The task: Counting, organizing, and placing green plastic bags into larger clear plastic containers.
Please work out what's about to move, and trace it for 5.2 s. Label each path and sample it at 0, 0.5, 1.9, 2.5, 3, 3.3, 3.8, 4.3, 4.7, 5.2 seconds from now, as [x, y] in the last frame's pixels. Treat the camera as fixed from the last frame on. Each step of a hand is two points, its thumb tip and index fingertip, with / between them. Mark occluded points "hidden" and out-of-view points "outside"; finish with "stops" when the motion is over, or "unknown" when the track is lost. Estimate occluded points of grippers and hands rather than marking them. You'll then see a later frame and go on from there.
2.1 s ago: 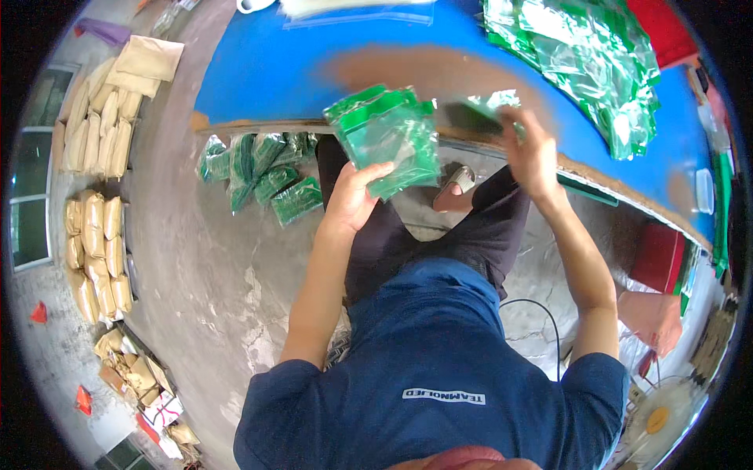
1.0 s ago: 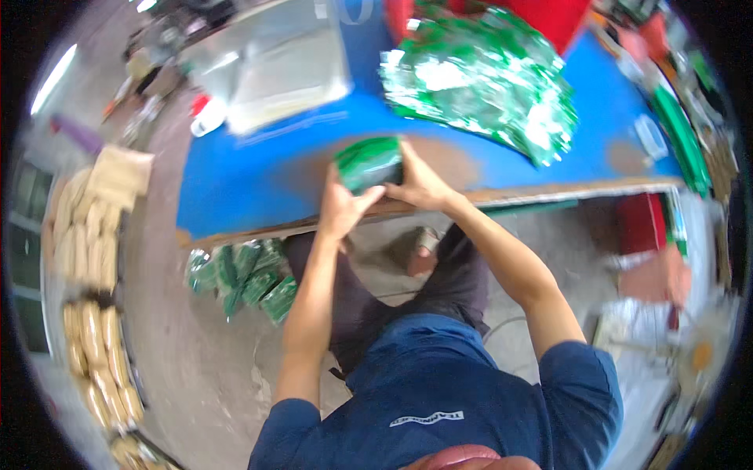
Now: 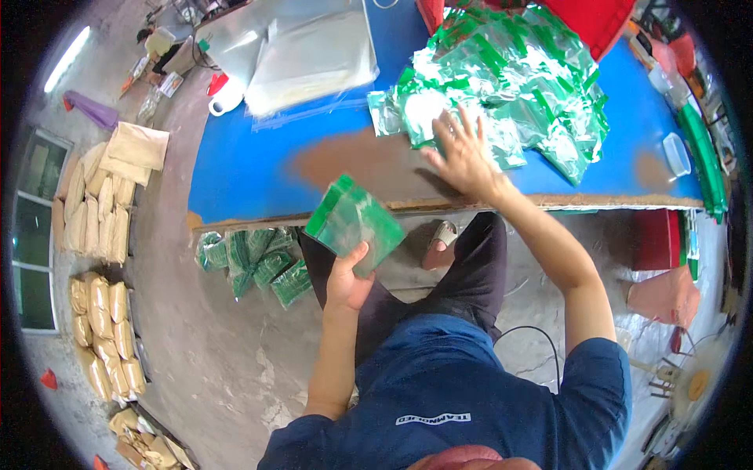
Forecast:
stack of green plastic bags: [354, 223] [333, 225] [347, 231] [374, 216] [384, 213] [374, 209] [362, 211] [372, 214] [392, 215] [389, 215]
single green-topped plastic bag: [387, 113] [392, 116] [372, 200] [396, 199] hidden hidden hidden hidden hidden hidden
left hand: [361, 243]/[360, 224] [336, 249]/[334, 229] [350, 264]/[363, 230] [373, 246]/[376, 224] [386, 239]/[381, 219] [374, 246]/[375, 224] [362, 249]/[364, 226] [365, 253]/[367, 229] [377, 252]/[385, 234] [376, 249]/[384, 230]
right hand: [424, 150]/[438, 116] [363, 161]/[372, 132] [404, 202]/[401, 201] [462, 177]/[462, 152] [434, 154]/[433, 135] [420, 209]/[411, 191] [403, 206]/[398, 193] [421, 216]/[412, 194] [447, 219]/[446, 188] [509, 188]/[526, 162]

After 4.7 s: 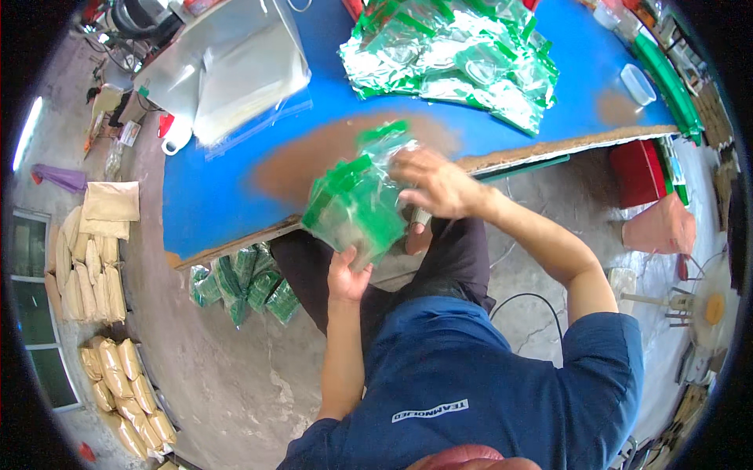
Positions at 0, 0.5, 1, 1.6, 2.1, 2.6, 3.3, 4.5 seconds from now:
stack of green plastic bags: [353, 209] [350, 210] [353, 210] [301, 237] [304, 249] [352, 215] stops
single green-topped plastic bag: hidden [485, 127] [384, 216] stops
single green-topped plastic bag: hidden hidden hidden hidden [518, 91] [455, 140] [348, 199] hidden
left hand: [346, 248]/[351, 229] [344, 245]/[349, 225] [345, 248]/[352, 228] [291, 270]/[306, 246] [298, 279]/[309, 254] [361, 236]/[355, 218] [363, 234]/[349, 215] [384, 237]/[363, 216]
right hand: [404, 198]/[396, 169] [463, 153]/[474, 123] [481, 141]/[485, 134] [424, 241]/[425, 232] [503, 96]/[521, 84] [476, 114]/[469, 121] [399, 170]/[412, 140] [381, 215]/[375, 202]

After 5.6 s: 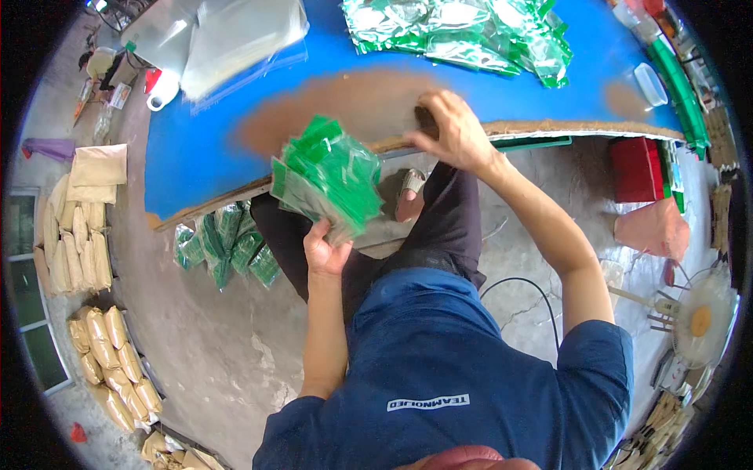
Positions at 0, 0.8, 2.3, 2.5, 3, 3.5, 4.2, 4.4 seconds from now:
stack of green plastic bags: [327, 176] [323, 186] [312, 168] [313, 172] [308, 181] [318, 181] stops
single green-topped plastic bag: hidden [444, 65] [331, 144] [333, 135] hidden hidden hidden hidden
left hand: [319, 224]/[328, 199] [308, 226]/[325, 204] [341, 181]/[334, 166] [335, 183]/[327, 168] [305, 207]/[309, 192] [317, 216]/[318, 192] stops
right hand: [408, 144]/[417, 96] [406, 80]/[427, 69] [354, 124]/[368, 117] [358, 122]/[368, 125] [431, 76]/[450, 52] [438, 50]/[440, 40] [459, 42]/[458, 36] [440, 23]/[440, 23]

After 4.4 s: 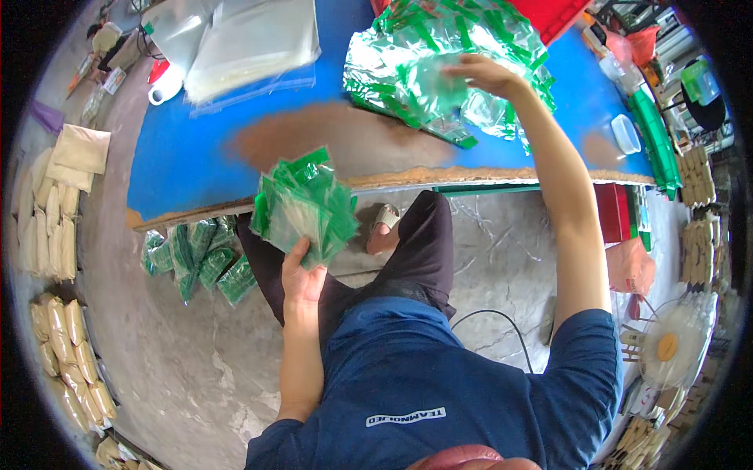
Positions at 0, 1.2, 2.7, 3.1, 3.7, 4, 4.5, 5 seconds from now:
stack of green plastic bags: [305, 207] [275, 143] [288, 123] [305, 135] [293, 143] [311, 134] [300, 166] [375, 154]
left hand: [301, 239]/[305, 219] [310, 182]/[291, 157] [297, 161]/[261, 119] [308, 167]/[258, 115] [313, 168]/[284, 120] [299, 157]/[260, 110] [247, 133]/[249, 123] [287, 65]/[279, 70]
right hand: [446, 68]/[445, 67] [319, 168]/[326, 84] [327, 133]/[340, 86] [318, 141]/[329, 111] [299, 153]/[272, 114] [295, 147]/[293, 107] [278, 167]/[284, 138] [402, 132]/[376, 133]

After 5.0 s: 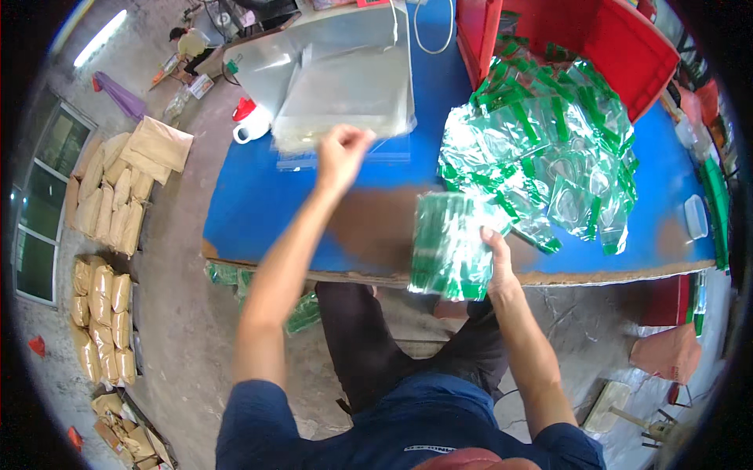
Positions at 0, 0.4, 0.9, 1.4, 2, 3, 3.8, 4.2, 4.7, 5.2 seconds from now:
stack of green plastic bags: [453, 246] [450, 245] [448, 229] [447, 286] [413, 259] [377, 257] [392, 273] [374, 270] [362, 246] [347, 242]
large clear plastic bag: [344, 106] [353, 106] [345, 197] [340, 199] [356, 230] [399, 280] [420, 280] [404, 277] [398, 266] [373, 272]
left hand: [374, 135]/[364, 137] [339, 104]/[331, 113] [362, 195]/[339, 198] [363, 189]/[359, 189] [405, 191]/[394, 187] [441, 210]/[423, 191] [308, 270]/[321, 242] [305, 258]/[344, 242] [336, 250]/[332, 234] [304, 251]/[312, 241]
right hand: [482, 230]/[456, 221] [478, 226]/[456, 223] [475, 212]/[453, 208] [450, 270]/[446, 254] [409, 241]/[410, 220] [373, 235]/[367, 209] [390, 257]/[377, 245] [379, 221]/[360, 243] [423, 211]/[365, 217] [390, 227]/[366, 233]

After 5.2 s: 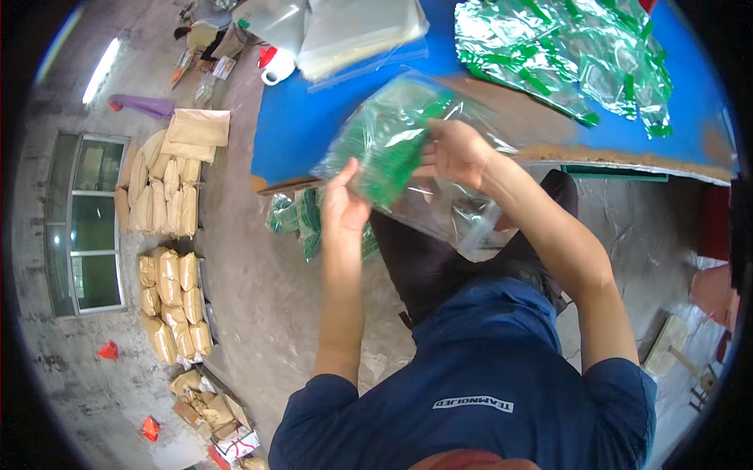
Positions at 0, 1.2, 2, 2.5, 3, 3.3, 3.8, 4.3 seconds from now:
stack of green plastic bags: [386, 141] [351, 110] [348, 105] [365, 106] [413, 94] [363, 131] [371, 119] [362, 116]
large clear plastic bag: [414, 162] [367, 150] [371, 134] [381, 132] [427, 119] [374, 149] [388, 148] [375, 145]
single green-topped plastic bag: hidden [479, 184] [479, 184] [479, 184] hidden hidden hidden [498, 218]
left hand: [346, 158]/[354, 150] [345, 108]/[340, 89] [306, 126]/[299, 120] [364, 119]/[338, 97] [411, 110]/[387, 79] [359, 148]/[332, 118] [365, 135]/[340, 106] [383, 113]/[365, 89]
right hand: [423, 116]/[403, 130] [457, 249]/[446, 251] [584, 205]/[566, 205] [613, 219]/[595, 216] [528, 179]/[525, 178] [490, 201]/[491, 167] [500, 206]/[495, 195] [514, 213]/[507, 200]

